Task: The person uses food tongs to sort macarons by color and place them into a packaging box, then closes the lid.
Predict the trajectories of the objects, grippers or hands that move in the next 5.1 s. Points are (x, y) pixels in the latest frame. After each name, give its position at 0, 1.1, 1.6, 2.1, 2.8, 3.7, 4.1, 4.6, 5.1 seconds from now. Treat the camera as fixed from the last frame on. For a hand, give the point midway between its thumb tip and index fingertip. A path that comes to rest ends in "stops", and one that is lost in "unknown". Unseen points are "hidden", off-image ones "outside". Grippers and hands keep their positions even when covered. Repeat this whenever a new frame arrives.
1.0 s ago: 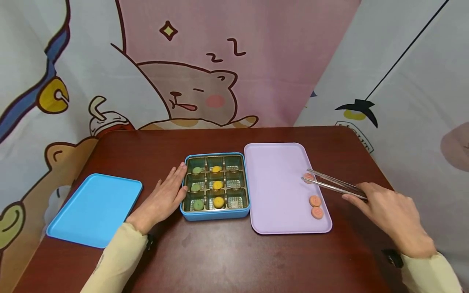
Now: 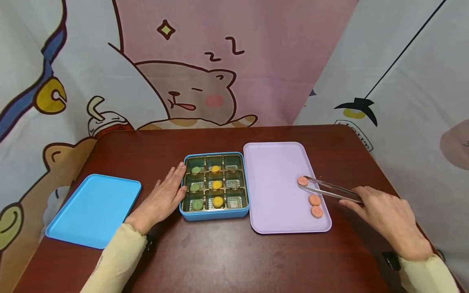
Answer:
metal food tongs: (334, 190) (326, 187) (316, 185) (306, 185) (290, 190) (274, 195) (272, 193) (267, 192) (264, 192)
pink macaron: (303, 181) (293, 177) (284, 176) (272, 177) (254, 184) (236, 196) (235, 196) (233, 198) (232, 199)
right hand: (356, 202) (346, 199) (336, 196) (326, 194) (312, 198) (289, 199) (288, 196) (285, 196) (280, 195)

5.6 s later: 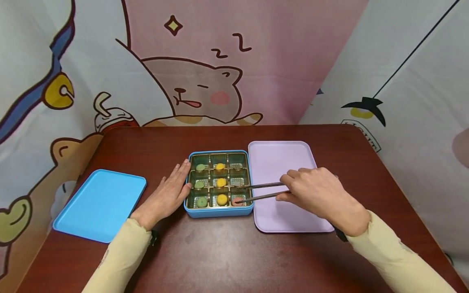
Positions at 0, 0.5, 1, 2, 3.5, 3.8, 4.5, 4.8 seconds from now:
metal food tongs: (272, 190) (297, 187) (333, 191) (367, 209) (349, 204) (349, 204) (338, 201) (324, 197)
pink macaron: (320, 200) (320, 200) (320, 200) (319, 199) (307, 193) (308, 193) (299, 191) (287, 187)
right hand: (290, 194) (319, 197) (354, 204) (389, 222) (368, 213) (366, 212) (356, 210) (342, 205)

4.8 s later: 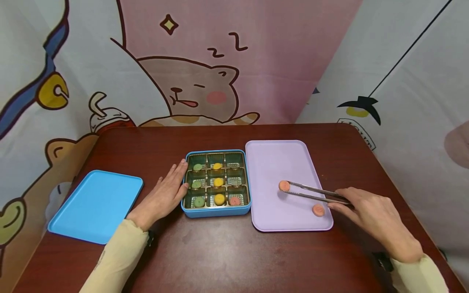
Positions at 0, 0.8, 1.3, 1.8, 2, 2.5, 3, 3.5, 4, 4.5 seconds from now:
metal food tongs: (321, 195) (301, 188) (294, 183) (288, 182) (285, 180) (281, 178) (277, 176) (272, 173) (268, 172) (263, 172)
pink macaron: (284, 186) (266, 181) (258, 178) (252, 176) (250, 176) (245, 175) (241, 174) (238, 174) (235, 176) (233, 177)
right hand: (339, 203) (320, 194) (314, 191) (306, 188) (304, 186) (299, 183) (295, 182) (290, 177) (285, 177) (280, 175)

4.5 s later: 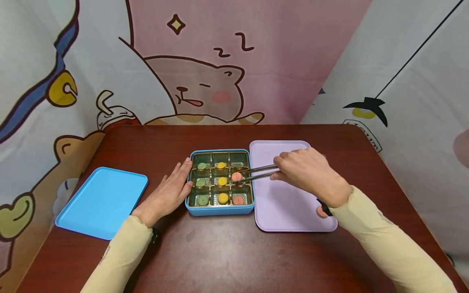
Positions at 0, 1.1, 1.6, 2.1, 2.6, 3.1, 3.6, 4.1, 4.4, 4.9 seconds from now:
metal food tongs: (267, 172) (275, 170) (299, 177) (331, 190) (361, 210) (371, 217) (366, 212) (361, 210) (364, 215) (353, 209)
pink macaron: (322, 212) (322, 212) (322, 212) (322, 212) (322, 212) (322, 212) (321, 207) (316, 205) (316, 205) (312, 198)
right hand: (284, 176) (294, 176) (319, 186) (348, 200) (375, 217) (388, 225) (381, 219) (377, 217) (381, 224) (368, 218)

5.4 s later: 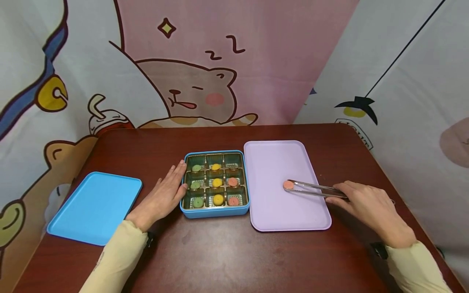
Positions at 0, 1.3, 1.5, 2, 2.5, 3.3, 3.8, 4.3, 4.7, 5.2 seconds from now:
metal food tongs: (322, 191) (318, 192) (318, 192) (318, 192) (319, 190) (315, 186) (308, 182) (299, 175) (291, 168) (281, 163)
pink macaron: (289, 185) (284, 183) (284, 183) (285, 183) (284, 181) (279, 176) (272, 172) (264, 167) (256, 161) (245, 158)
right hand: (338, 198) (335, 200) (335, 200) (335, 199) (334, 198) (330, 193) (323, 189) (317, 182) (310, 176) (298, 169)

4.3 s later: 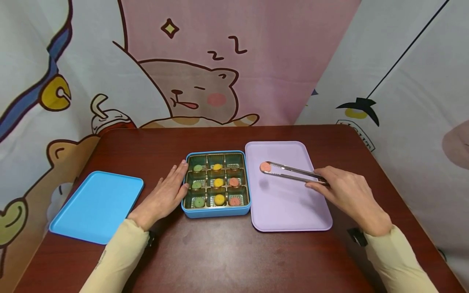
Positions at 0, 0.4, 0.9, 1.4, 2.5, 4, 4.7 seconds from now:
metal food tongs: (300, 176) (293, 169) (282, 163) (274, 160) (267, 158) (261, 157) (259, 156)
pink macaron: (265, 167) (258, 161) (246, 158) (239, 156) (234, 157) (232, 161) (232, 163)
right hand: (318, 183) (312, 177) (300, 169) (290, 166) (281, 163) (277, 161) (272, 160)

